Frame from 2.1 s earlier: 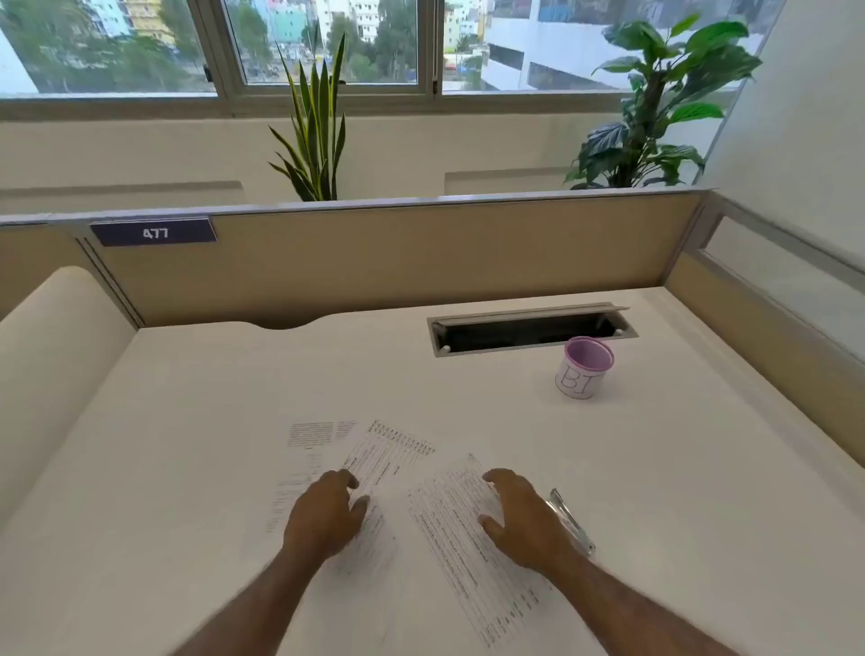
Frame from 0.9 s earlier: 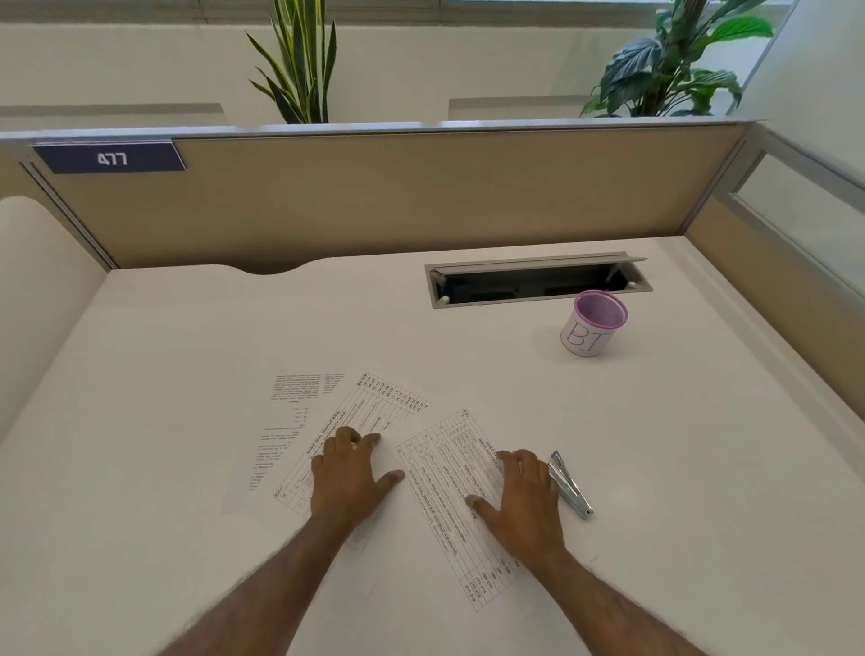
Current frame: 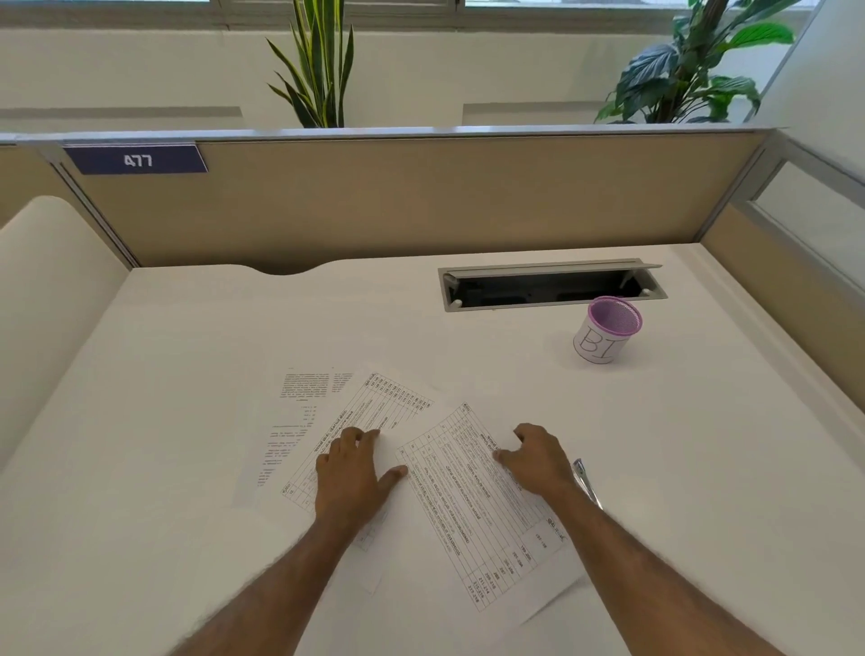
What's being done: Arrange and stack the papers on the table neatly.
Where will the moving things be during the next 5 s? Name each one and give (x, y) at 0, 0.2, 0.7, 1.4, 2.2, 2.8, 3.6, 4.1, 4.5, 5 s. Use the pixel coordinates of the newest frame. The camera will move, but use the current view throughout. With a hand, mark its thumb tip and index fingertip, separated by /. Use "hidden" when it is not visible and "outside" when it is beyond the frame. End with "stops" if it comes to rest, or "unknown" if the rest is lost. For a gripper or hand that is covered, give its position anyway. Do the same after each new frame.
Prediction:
paper sheet with printed table (top sheet of the stack): (484, 503) (481, 494) (464, 494) (480, 486) (423, 484) (441, 464) (467, 461) (465, 461) (450, 459) (430, 461)
second paper sheet with printed table: (358, 433) (353, 456) (358, 455) (358, 457) (368, 456) hidden hidden hidden hidden hidden
paper sheet with two-column text: (291, 422) (291, 422) (291, 422) (291, 422) (291, 422) (291, 422) (314, 429) (333, 438) (323, 437) hidden
left hand: (405, 464)/(374, 433) (345, 434)/(318, 418) (338, 440)/(296, 437) (343, 444)/(307, 442) (363, 478)/(378, 481) (373, 467)/(383, 465) (303, 429)/(256, 429) (310, 445)/(318, 443) (339, 454)/(347, 451) (341, 438)/(367, 439)
right hand: (491, 453)/(511, 451) (505, 440)/(513, 451) (512, 466)/(508, 465) (520, 459)/(518, 460) (472, 459)/(474, 453) (485, 449)/(485, 433) (505, 448)/(509, 438) (505, 450)/(507, 436) (497, 455)/(494, 437) (473, 439)/(487, 411)

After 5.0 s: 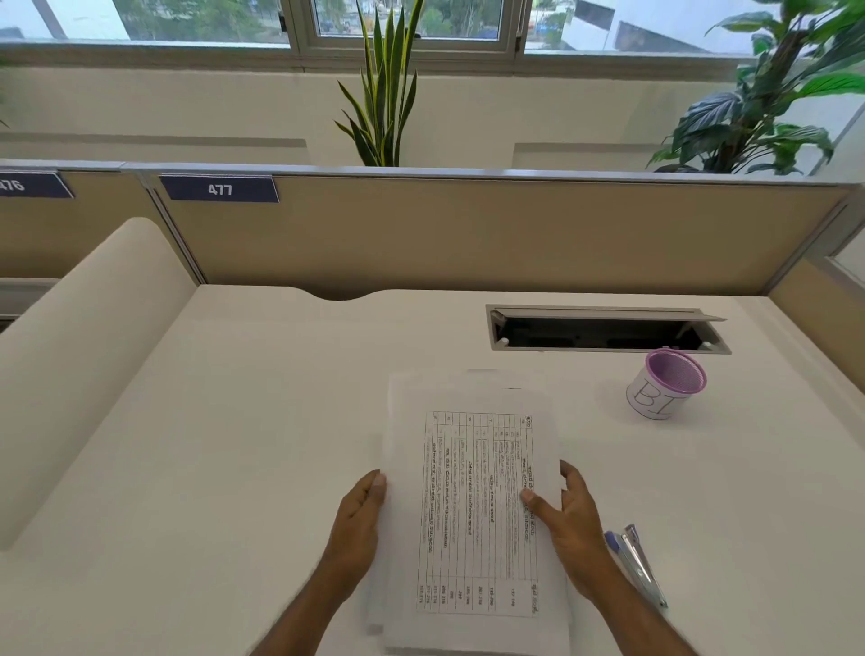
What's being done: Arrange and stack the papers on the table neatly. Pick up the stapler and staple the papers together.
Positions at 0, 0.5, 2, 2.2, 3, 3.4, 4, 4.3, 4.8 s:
paper sheet with printed table (top sheet of the stack): (476, 511) (502, 436) (499, 487) (499, 499) (543, 547) (534, 557) (537, 568) (520, 561) (506, 562)
silver and blue stapler: (638, 565) (638, 565) (638, 565) (638, 565) hidden hidden hidden (643, 543) (636, 488)
left hand: (386, 476)/(412, 480) (425, 447)/(427, 433) (427, 405)/(440, 430) (447, 404)/(459, 432) (490, 416)/(500, 422) (500, 421)/(514, 441) (492, 404)/(504, 426) (480, 401)/(491, 424) (482, 411)/(489, 437)
right hand: (520, 492)/(536, 462) (564, 440)/(580, 427) (571, 464)/(582, 451) (625, 404)/(658, 364) (513, 420)/(496, 405) (545, 414)/(526, 411) (665, 436)/(655, 449) (624, 582)/(646, 565) (625, 510)/(629, 496)

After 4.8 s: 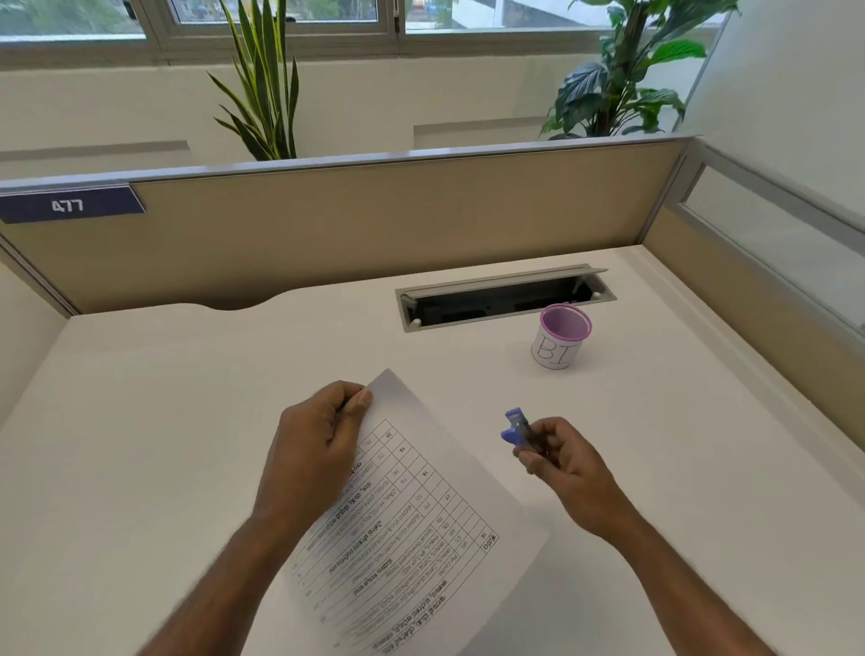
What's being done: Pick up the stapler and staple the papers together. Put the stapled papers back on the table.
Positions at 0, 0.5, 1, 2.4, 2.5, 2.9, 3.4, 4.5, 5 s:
paper sheet with printed table (top sheet of the stack): (403, 527) (412, 546) (400, 567) (402, 557) (396, 534) (399, 462) (395, 447) hidden (372, 351)
silver and blue stapler: (524, 433) (492, 410) (474, 422) (506, 399) (522, 411) (543, 495) hidden hidden (525, 485)
left hand: (365, 391)/(376, 414) (403, 400)/(411, 418) (418, 411)/(425, 420) (413, 412)/(419, 423) (392, 404)/(404, 420) (345, 380)/(364, 393) (343, 384)/(355, 368) (319, 402)/(276, 380) (369, 370)/(378, 355)
right hand: (521, 454)/(523, 442) (469, 426)/(458, 400) (444, 441)/(441, 414) (485, 426)/(484, 399) (503, 438)/(511, 419) (524, 500)/(548, 508) (434, 474)/(457, 423) (440, 392)/(423, 381) (350, 411)/(351, 375)

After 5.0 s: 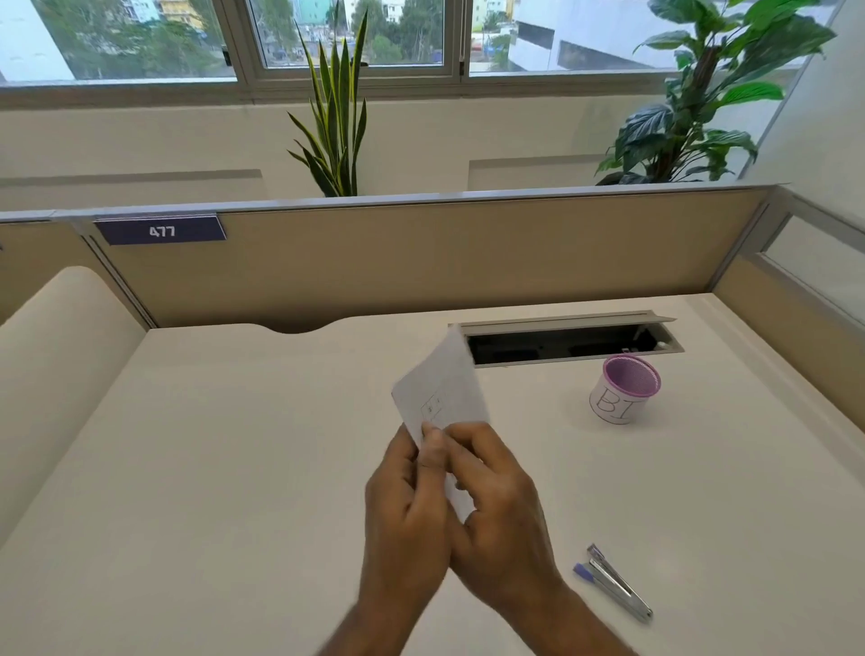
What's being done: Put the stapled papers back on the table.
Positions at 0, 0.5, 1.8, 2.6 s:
paper sheet with printed table (top sheet of the stack): (443, 406) (444, 437) (396, 383) (399, 381)
left hand: (444, 429)/(450, 410) (378, 385)/(406, 392) (349, 420)/(334, 403) (375, 423)/(356, 401)
right hand: (420, 469)/(421, 430) (501, 486)/(517, 447) (436, 431)/(441, 401) (437, 427)/(449, 397)

